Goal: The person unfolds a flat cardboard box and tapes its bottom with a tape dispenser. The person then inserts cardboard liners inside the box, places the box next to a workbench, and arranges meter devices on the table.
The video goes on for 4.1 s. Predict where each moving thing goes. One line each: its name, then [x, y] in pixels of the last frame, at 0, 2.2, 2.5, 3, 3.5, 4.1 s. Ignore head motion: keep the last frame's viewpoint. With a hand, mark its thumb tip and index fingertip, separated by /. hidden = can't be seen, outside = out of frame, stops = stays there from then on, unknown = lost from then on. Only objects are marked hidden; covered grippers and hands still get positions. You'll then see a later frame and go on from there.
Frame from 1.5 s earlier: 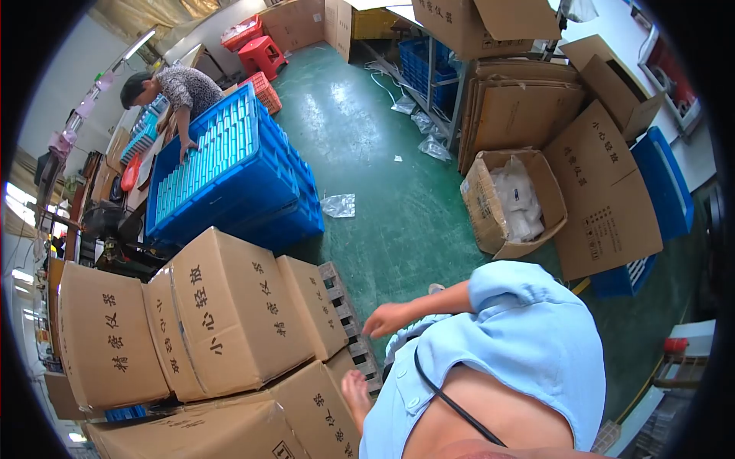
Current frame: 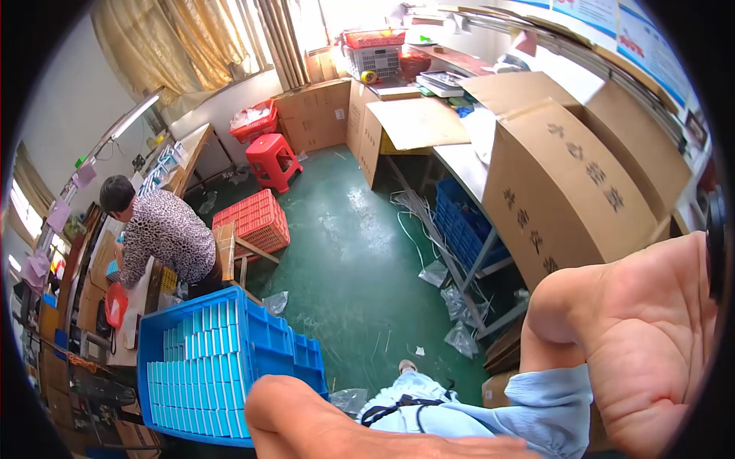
brown cardboard box: [364, 132] [364, 132] [364, 132] [371, 124] [366, 123] [342, 133]

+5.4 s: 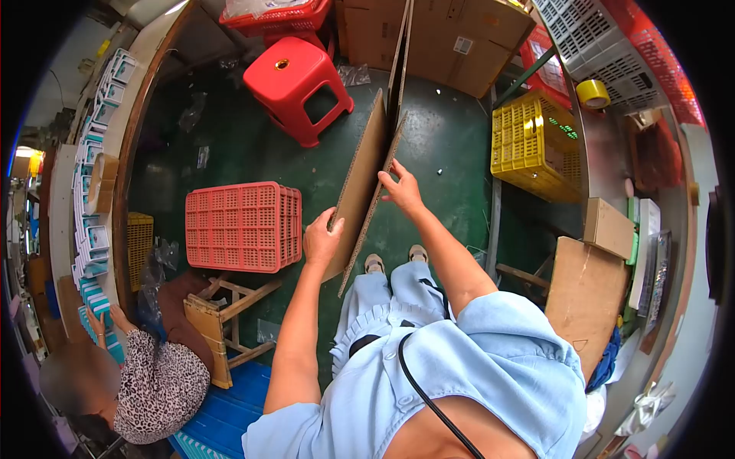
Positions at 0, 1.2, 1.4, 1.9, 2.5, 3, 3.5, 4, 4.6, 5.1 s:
brown cardboard box: [379, 143] [419, 148] [415, 149] [426, 130] [404, 170] [376, 175] [389, 182] [391, 183] [397, 181] [391, 178]
left hand: [342, 218]/[333, 208] [414, 165]/[401, 155] [384, 155]/[381, 158] [430, 174]/[435, 172] [386, 266]/[381, 256] [311, 173]/[288, 149] [405, 185]/[378, 162] [409, 188]/[384, 166] [403, 244]/[409, 224] [387, 176]/[381, 152]
right hand: [380, 171]/[391, 158] [455, 186]/[457, 180] [480, 170]/[479, 167] [486, 156]/[492, 134] [501, 121]/[503, 109] [436, 126]/[445, 109] [406, 162]/[401, 149] [403, 89]/[395, 75] [418, 164]/[412, 157] [556, 106]/[557, 104]

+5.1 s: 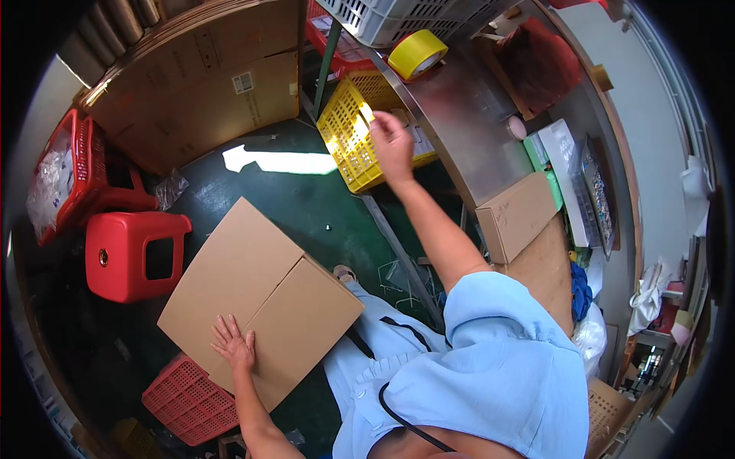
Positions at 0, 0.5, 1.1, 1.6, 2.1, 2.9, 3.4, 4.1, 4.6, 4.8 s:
brown cardboard box: [260, 304] [259, 302] [259, 304] [260, 310] [258, 305] [258, 305] [258, 305] [241, 311] [250, 309] [251, 309]
red tape dispenser with yellow roll: [417, 56] [416, 55] [400, 84] [239, 312] [228, 332] [199, 384] [196, 383] [200, 378] [230, 330] [232, 321]
left hand: [251, 335]/[229, 317] [251, 335]/[229, 318] [252, 333]/[229, 318] [251, 332]/[231, 319] [215, 342]/[228, 330] [198, 377]/[203, 377] [210, 363]/[212, 365] [200, 379]/[204, 370] [205, 367]/[198, 365] [222, 322]/[204, 318]
right hand: [366, 129]/[367, 122] [407, 64]/[435, 64] [403, 70]/[409, 67] [259, 292]/[235, 285] [256, 313]/[236, 319] [224, 373]/[206, 373] [219, 369]/[206, 370] [219, 371]/[208, 366] [263, 311]/[241, 317] [267, 302]/[246, 309]

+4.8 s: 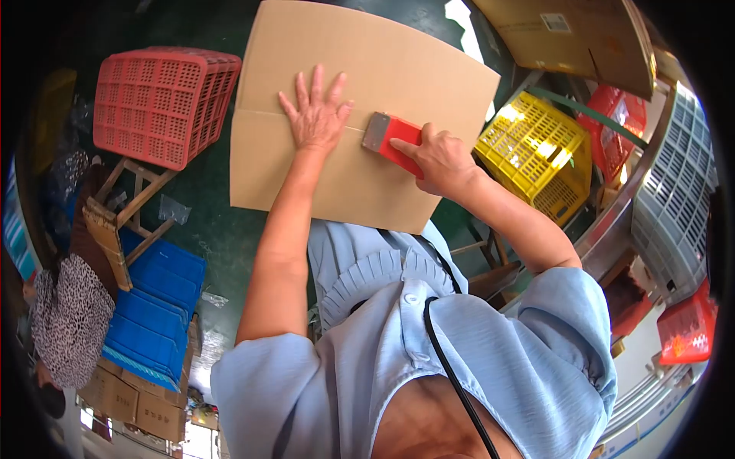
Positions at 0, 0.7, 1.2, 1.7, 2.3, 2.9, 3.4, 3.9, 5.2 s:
brown cardboard box: [356, 119] [354, 122] [353, 117] [347, 103] [280, 96] [280, 96] [280, 96] [288, 94] [284, 111]
red tape dispenser with yellow roll: [396, 141] [472, 164] [508, 158] [487, 30] [359, 174] [198, 213] [194, 132] [200, 126] [466, 73]
left hand: [338, 100]/[331, 74] [459, 176]/[465, 162] [422, 219]/[425, 213] [312, 181]/[298, 186] [242, 155]/[284, 142] [175, 186]/[182, 183] [184, 137]/[188, 135] [173, 130]/[185, 135] [407, 83]/[402, 81]
right hand: [432, 171]/[401, 141] [479, 191]/[470, 162] [522, 165]/[517, 149] [507, 37]/[500, 28] [388, 197]/[383, 136] [247, 219]/[190, 212] [226, 132]/[189, 131] [234, 127]/[203, 119] [476, 90]/[466, 55]

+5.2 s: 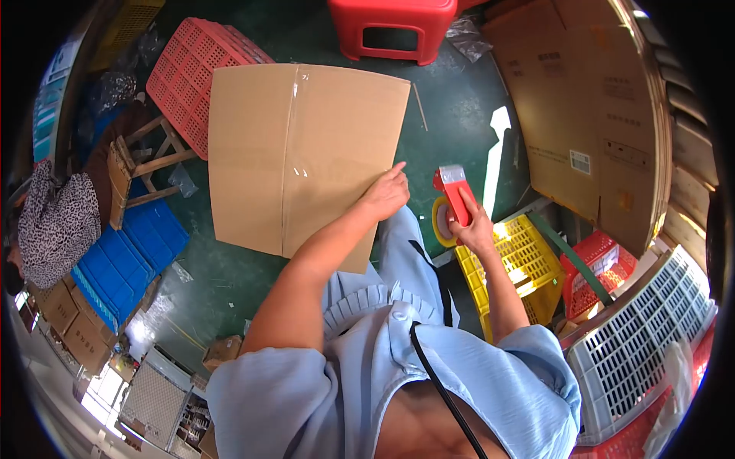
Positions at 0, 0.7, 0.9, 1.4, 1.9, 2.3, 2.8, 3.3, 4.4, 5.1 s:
brown cardboard box: [304, 163] [310, 128] [310, 128] [310, 128] [307, 136] [322, 160] [325, 162] [327, 164] [338, 130] [323, 134]
red tape dispenser with yellow roll: [452, 204] [287, 219] [227, 237] [212, 234] [234, 232] [371, 277] [414, 277] [424, 261] [338, 176] [331, 181]
left hand: [401, 195]/[399, 190] [264, 193]/[276, 192] [216, 207]/[224, 211] [199, 196]/[205, 199] [208, 188]/[210, 187] [220, 184]/[212, 179] unknown
right hand: [453, 223]/[461, 188] [324, 246]/[279, 217] [262, 257]/[222, 235] [229, 254]/[207, 230] [250, 254]/[232, 228] [387, 306]/[364, 274] [430, 302]/[411, 275] [419, 271]/[430, 245] [351, 187]/[333, 145] [358, 193]/[329, 158]

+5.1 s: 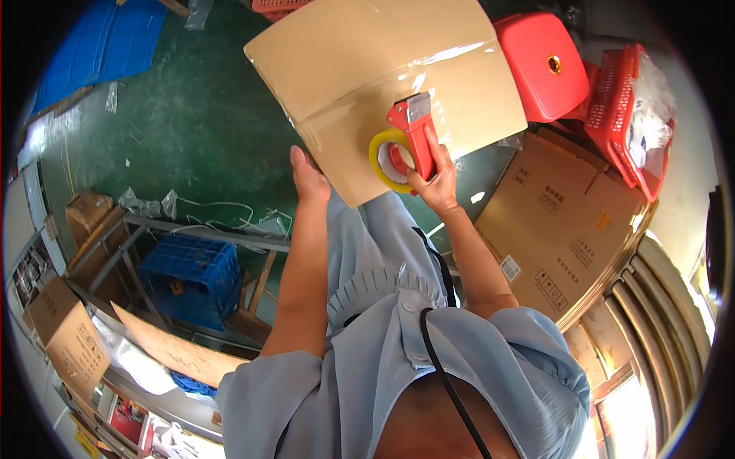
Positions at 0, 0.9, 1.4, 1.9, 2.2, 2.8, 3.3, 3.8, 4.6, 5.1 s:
brown cardboard box: [385, 92] [384, 76] [384, 76] [384, 80] [390, 86] [389, 88] [390, 89] [389, 78] [358, 78] [366, 70]
red tape dispenser with yellow roll: [405, 142] [561, 79] [550, 42] [540, 48] [568, 171] [532, 165] [503, 180] [520, 183] [539, 177] [570, 152]
left hand: [298, 146]/[316, 135] outside outside outside outside outside outside [511, 31]/[501, 20] [518, 120]/[508, 117] [534, 92]/[531, 92]
right hand: [414, 171]/[427, 128] [572, 125]/[565, 71] [558, 72]/[556, 39] [546, 83]/[547, 50] [567, 197]/[572, 164] [532, 192]/[533, 160] [501, 183]/[498, 171] [520, 188]/[524, 172] [541, 186]/[547, 169] [581, 169]/[584, 141]

